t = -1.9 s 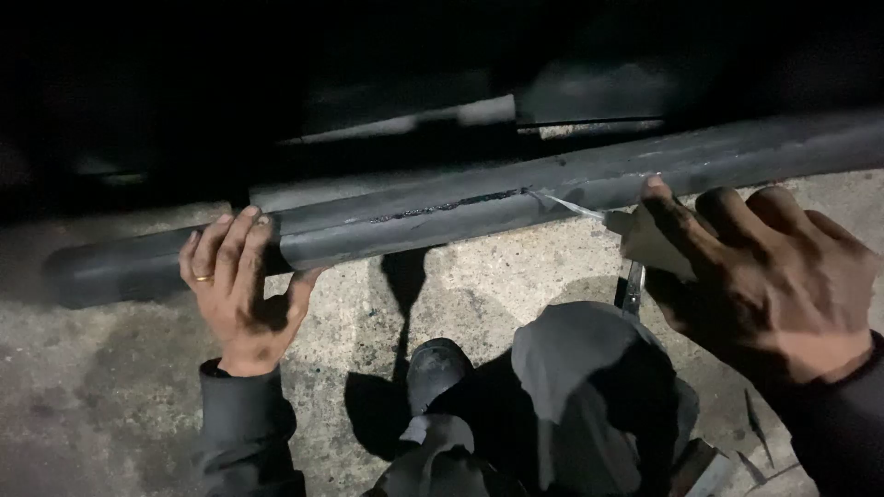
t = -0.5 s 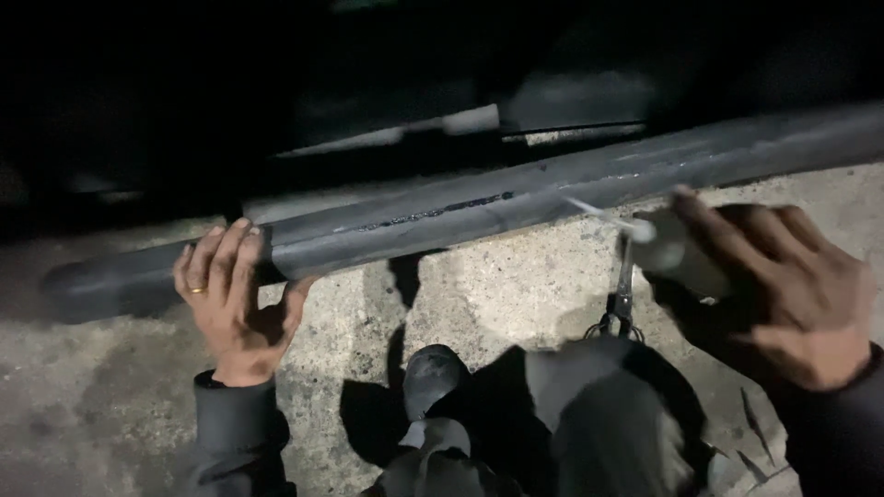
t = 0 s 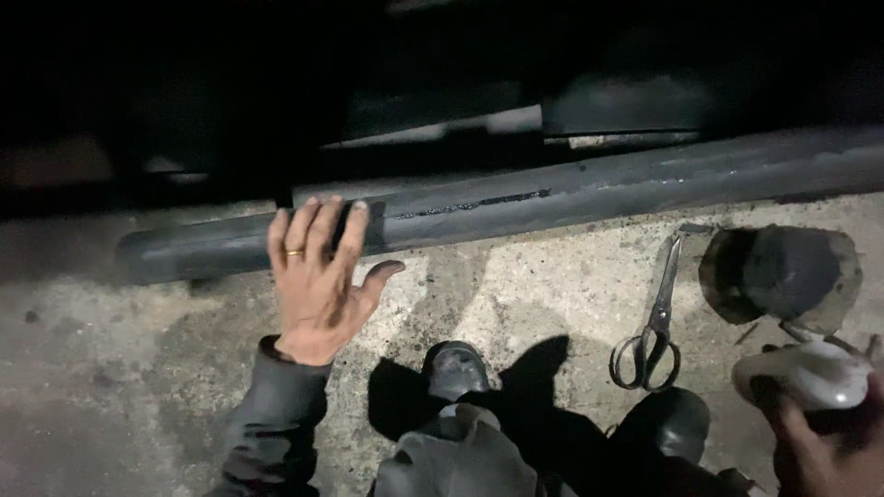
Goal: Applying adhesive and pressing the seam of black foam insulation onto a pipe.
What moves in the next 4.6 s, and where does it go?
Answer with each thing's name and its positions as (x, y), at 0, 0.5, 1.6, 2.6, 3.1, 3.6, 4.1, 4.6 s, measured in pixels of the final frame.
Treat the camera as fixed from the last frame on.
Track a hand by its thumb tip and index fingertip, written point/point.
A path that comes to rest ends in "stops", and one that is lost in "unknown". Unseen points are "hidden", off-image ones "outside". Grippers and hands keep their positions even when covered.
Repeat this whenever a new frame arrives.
translucent glue squeeze bottle with thin nozzle: (798, 377) hidden (680, 390) (713, 384) stops
left hand: (402, 268)/(362, 207) (375, 256)/(330, 205) (395, 257)/(371, 208) (333, 238)/(317, 209) (352, 265)/(288, 235) (368, 262)/(310, 233) (376, 262)/(324, 235) (369, 265)/(324, 237)

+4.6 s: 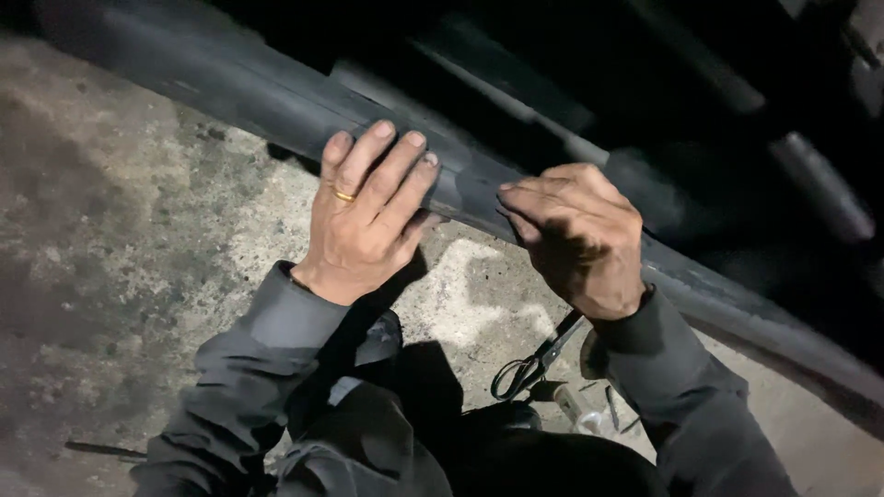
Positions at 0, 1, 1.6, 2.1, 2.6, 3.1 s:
left hand: (433, 212)/(435, 162) (432, 214)/(427, 162) (466, 235)/(489, 180) (510, 261)/(560, 226) (521, 260)/(578, 226) (548, 290)/(582, 223)
right hand: (509, 209)/(517, 198) (610, 271)/(595, 240) (523, 273)/(577, 224) (547, 370)/(597, 348) (477, 449)/(481, 430) (480, 442)/(483, 422)

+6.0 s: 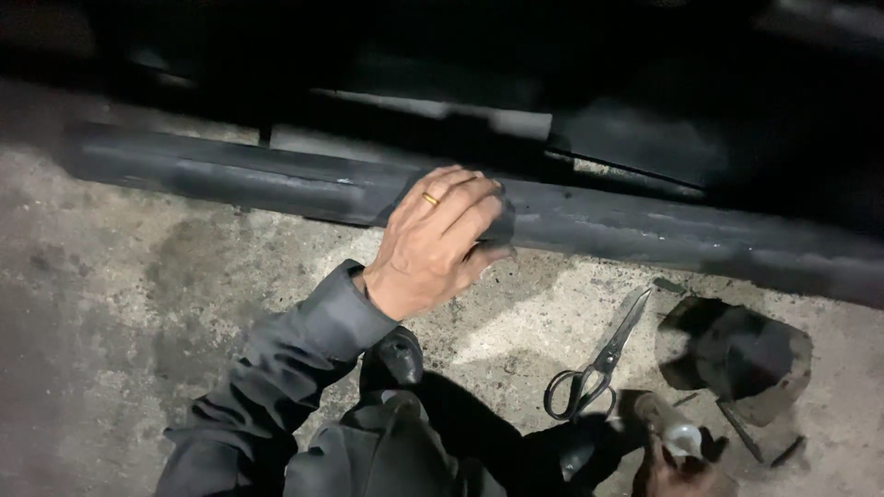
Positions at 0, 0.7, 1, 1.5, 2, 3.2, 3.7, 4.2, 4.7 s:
translucent glue squeeze bottle with thin nozzle: (668, 428) (718, 420) (750, 422) (774, 320) (717, 247) stops
left hand: (506, 258)/(500, 206) (485, 248)/(538, 206) (487, 241)/(537, 209) (447, 251)/(440, 160) (453, 244)/(450, 168) (453, 247)/(453, 172) stops
right hand: (659, 466)/(710, 457) (689, 417)/(757, 406) (710, 433)/(807, 404) (730, 350)/(817, 274) (694, 270)/(712, 193) (688, 294)/(709, 229) (726, 238)/(689, 201) (706, 266)/(693, 220) (713, 270)/(700, 225)

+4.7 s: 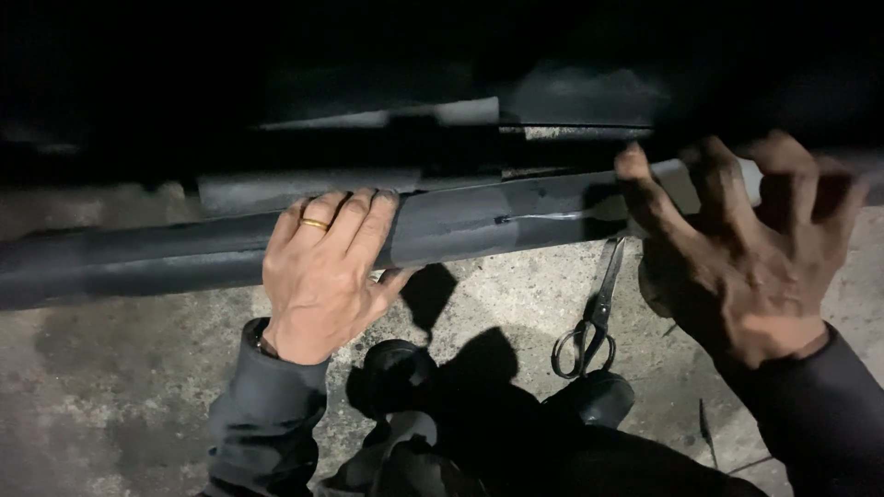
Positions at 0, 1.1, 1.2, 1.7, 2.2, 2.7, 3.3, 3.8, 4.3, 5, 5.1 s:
translucent glue squeeze bottle with thin nozzle: (677, 193) (681, 187) (680, 186) (689, 186) (681, 181) (692, 182) (761, 325) (654, 384) (643, 389) (606, 405) (606, 405)
left hand: (411, 265)/(387, 197) (409, 270)/(386, 198) (409, 269)/(386, 197) (405, 269)/(384, 198) (404, 275)/(382, 200) (404, 271)/(379, 197) (403, 261)/(375, 194) (369, 248)/(339, 199) (382, 250)/(347, 183) (383, 262)/(360, 185) (384, 258)/(359, 181)
right hand: (673, 220)/(651, 183) (671, 253)/(665, 159) (681, 263)/(676, 180) (721, 212)/(680, 172) (705, 194)/(644, 164) (743, 183)/(687, 156) (705, 338)/(763, 306) (652, 403)/(680, 374) (709, 254)/(708, 248) (671, 274)/(686, 243) (584, 229)/(575, 205)

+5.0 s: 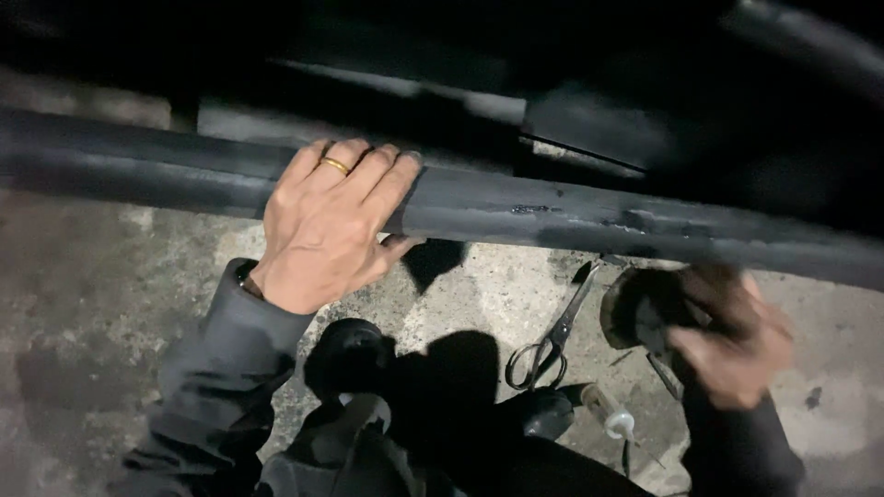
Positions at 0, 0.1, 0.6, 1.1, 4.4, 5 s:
left hand: (409, 238)/(412, 156) (412, 234)/(412, 152) (402, 233)/(406, 152) (404, 235)/(401, 155) (524, 265)/(557, 213) (516, 262)/(565, 218)
right hand: (669, 301)/(687, 276) (606, 244)/(602, 220) (521, 224)/(519, 199) (523, 241)/(526, 201) (676, 433)/(707, 409) (706, 450)/(687, 441)

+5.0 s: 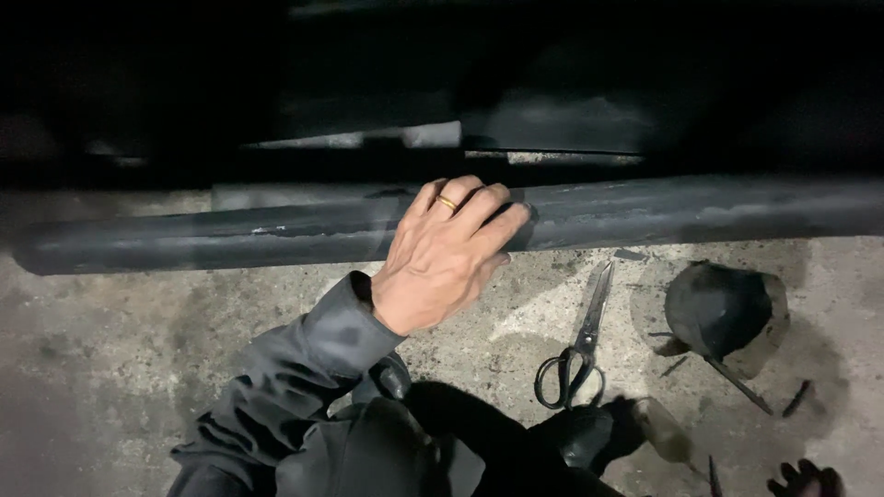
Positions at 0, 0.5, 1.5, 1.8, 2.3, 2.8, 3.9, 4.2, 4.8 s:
translucent glue squeeze bottle with thin nozzle: (663, 431) (663, 431) (643, 413) (641, 407) (765, 389) (699, 249) (616, 189) (606, 180) (655, 184)
left hand: (497, 255)/(525, 203) (493, 261)/(520, 209) (466, 268)/(502, 225) (463, 262)/(503, 221) (471, 278)/(474, 205) (473, 276)/(472, 208) (471, 279)/(476, 207) stops

